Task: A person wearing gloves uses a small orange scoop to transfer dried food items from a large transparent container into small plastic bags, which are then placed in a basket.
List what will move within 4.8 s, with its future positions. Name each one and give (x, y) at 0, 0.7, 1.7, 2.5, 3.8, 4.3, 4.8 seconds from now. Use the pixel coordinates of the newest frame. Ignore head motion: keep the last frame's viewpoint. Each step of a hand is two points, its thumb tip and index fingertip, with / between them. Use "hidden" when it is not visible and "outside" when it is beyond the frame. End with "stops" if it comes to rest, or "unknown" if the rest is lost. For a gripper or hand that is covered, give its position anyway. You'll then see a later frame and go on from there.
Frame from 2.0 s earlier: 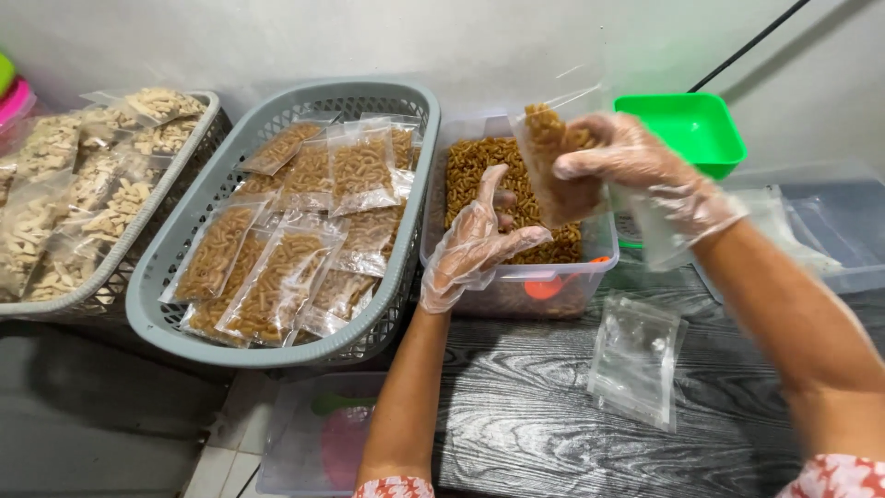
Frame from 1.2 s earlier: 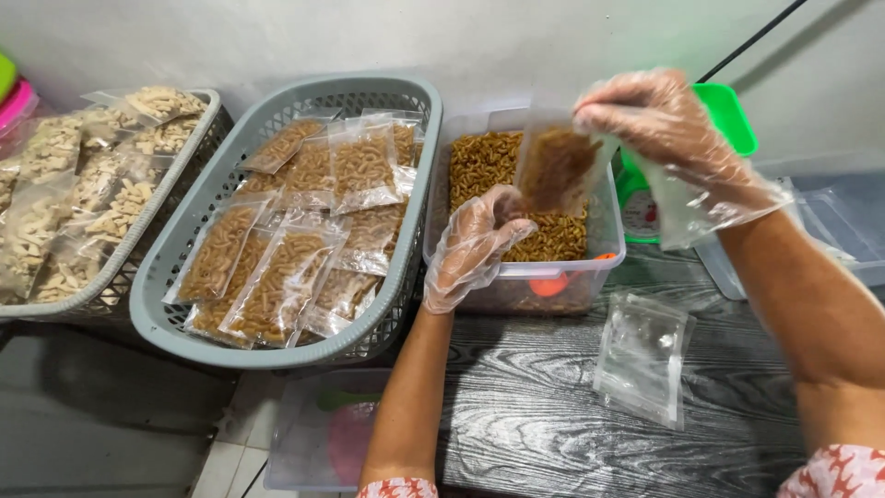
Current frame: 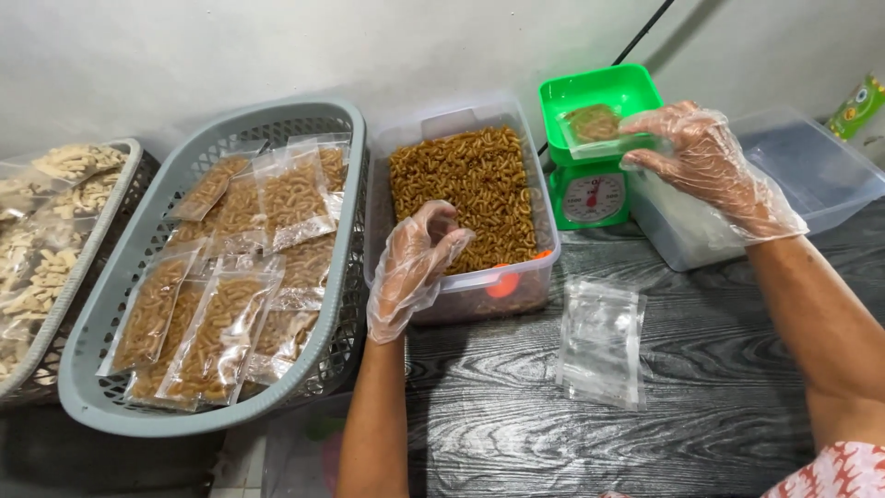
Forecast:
clear plastic bag of brown snacks: (595, 129) (595, 125) (466, 223) (461, 232) (212, 168) (280, 286) (280, 286)
left hand: (469, 229)/(459, 221) (470, 227)/(460, 217) (444, 210)/(444, 211) (439, 204)/(444, 207) (437, 229)/(443, 226) (454, 217)/(449, 224) (449, 217)/(439, 231)
right hand: (624, 158)/(623, 128) (633, 131)/(636, 124) (475, 175)/(483, 178) (458, 195)/(460, 192) (288, 137)/(249, 90) (318, 230)/(316, 224) (419, 277)/(410, 264)

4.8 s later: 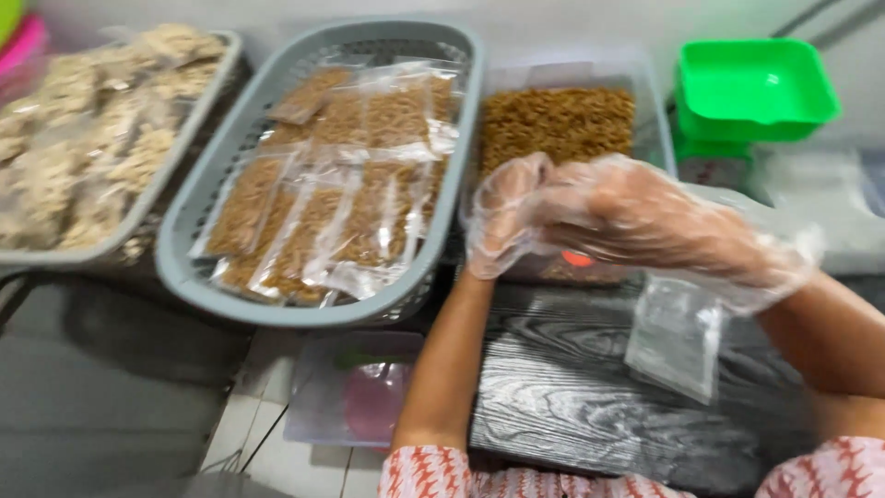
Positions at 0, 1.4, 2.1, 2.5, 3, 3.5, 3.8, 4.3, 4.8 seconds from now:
clear plastic zip bag: hidden (617, 246) (614, 266) (620, 263) (603, 263) (620, 274) (628, 276) (639, 282) (605, 280)
left hand: (561, 182)/(544, 195) (586, 203)/(643, 138) (580, 180)/(625, 111) (575, 182)/(630, 118) (562, 195)/(625, 145) (561, 178)/(651, 145) (548, 176)/(650, 156) (562, 165)/(681, 152) (593, 188)/(651, 160)
right hand: (527, 238)/(515, 223) (678, 174)/(682, 167) (649, 164)/(634, 160) (651, 168)/(637, 159) (622, 179)/(617, 170) (611, 183)/(605, 180) (624, 184)/(612, 174) (623, 185)/(607, 181) (616, 197)/(618, 187)

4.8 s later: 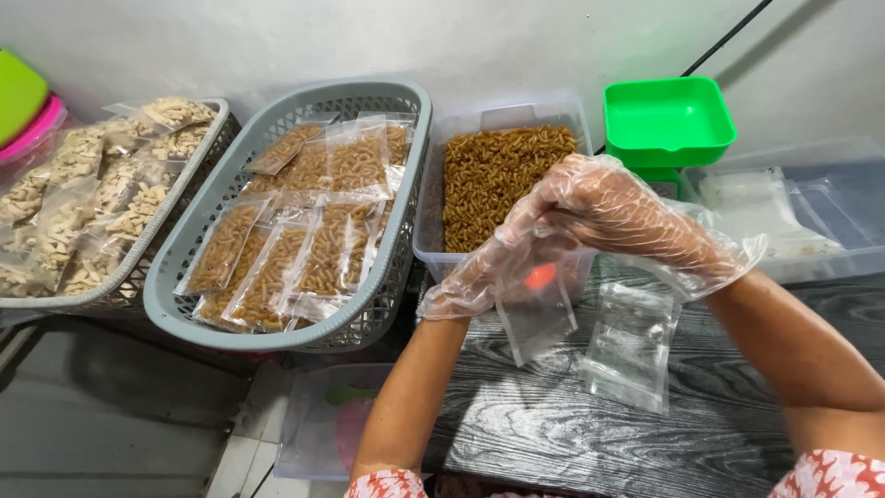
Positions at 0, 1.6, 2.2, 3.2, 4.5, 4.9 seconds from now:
clear plastic zip bag: (532, 295) (511, 209) (508, 212) (480, 209) (474, 201) (481, 204)
small orange scoop: (541, 275) (541, 275) (541, 275) (512, 202) (498, 141) (533, 247)
left hand: (505, 215)/(566, 189) (467, 189)/(472, 204) (536, 228)/(531, 190) (518, 226)/(490, 183) (503, 218)/(481, 187) (517, 229)/(482, 181)
right hand: (535, 221)/(535, 213) (560, 171)/(532, 178) (525, 219)/(509, 227) (533, 263)/(536, 251) (573, 122)/(581, 114) (569, 235)/(555, 234)

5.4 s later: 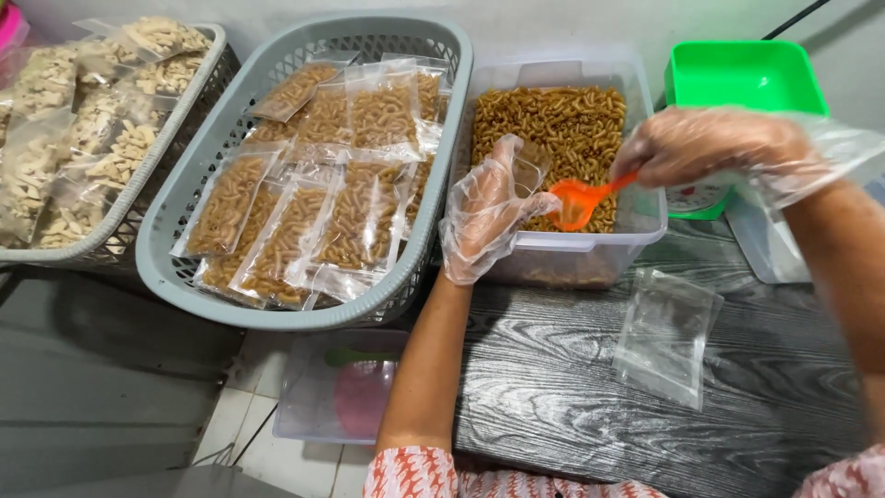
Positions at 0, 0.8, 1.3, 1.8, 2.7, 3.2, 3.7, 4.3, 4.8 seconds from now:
small orange scoop: (581, 201) (579, 184) (599, 228) (570, 124) (576, 230) (585, 143) (561, 118) (573, 247) (562, 126)
left hand: (563, 197)/(539, 166) (574, 202)/(533, 143) (567, 201)/(526, 145) (562, 197)/(533, 148) stops
right hand: (642, 175)/(606, 184) (563, 163)/(573, 185) (618, 217)/(602, 223) (643, 123)/(629, 123) (588, 224)/(575, 227) (649, 131)/(631, 131) (620, 114)/(626, 134) (605, 216)/(592, 215) (624, 112)/(637, 139)

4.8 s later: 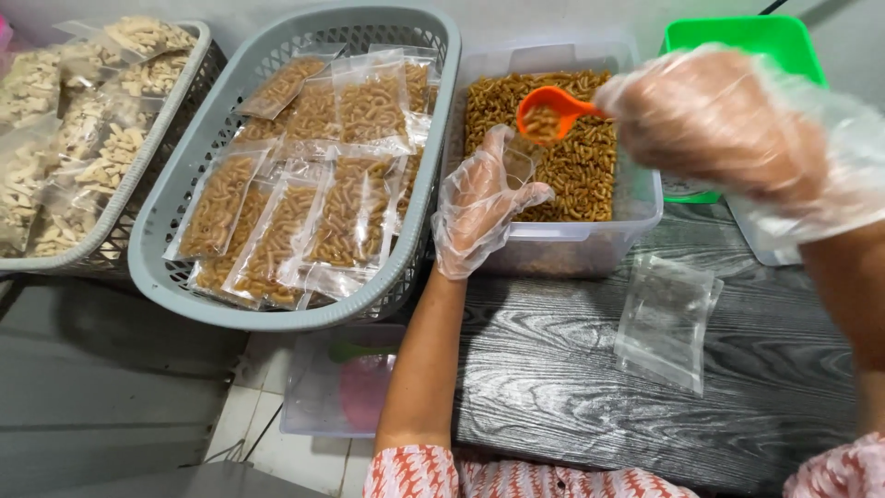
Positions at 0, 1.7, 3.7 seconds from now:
clear plastic zip bag: (520, 162) (520, 161) (565, 120)
small orange scoop: (553, 112) (539, 109) (560, 217)
left hand: (554, 186)/(522, 138) (552, 185)/(515, 132) (535, 196)/(535, 149)
right hand: (616, 96)/(630, 124) (621, 106)/(619, 116) (591, 49)/(612, 56)

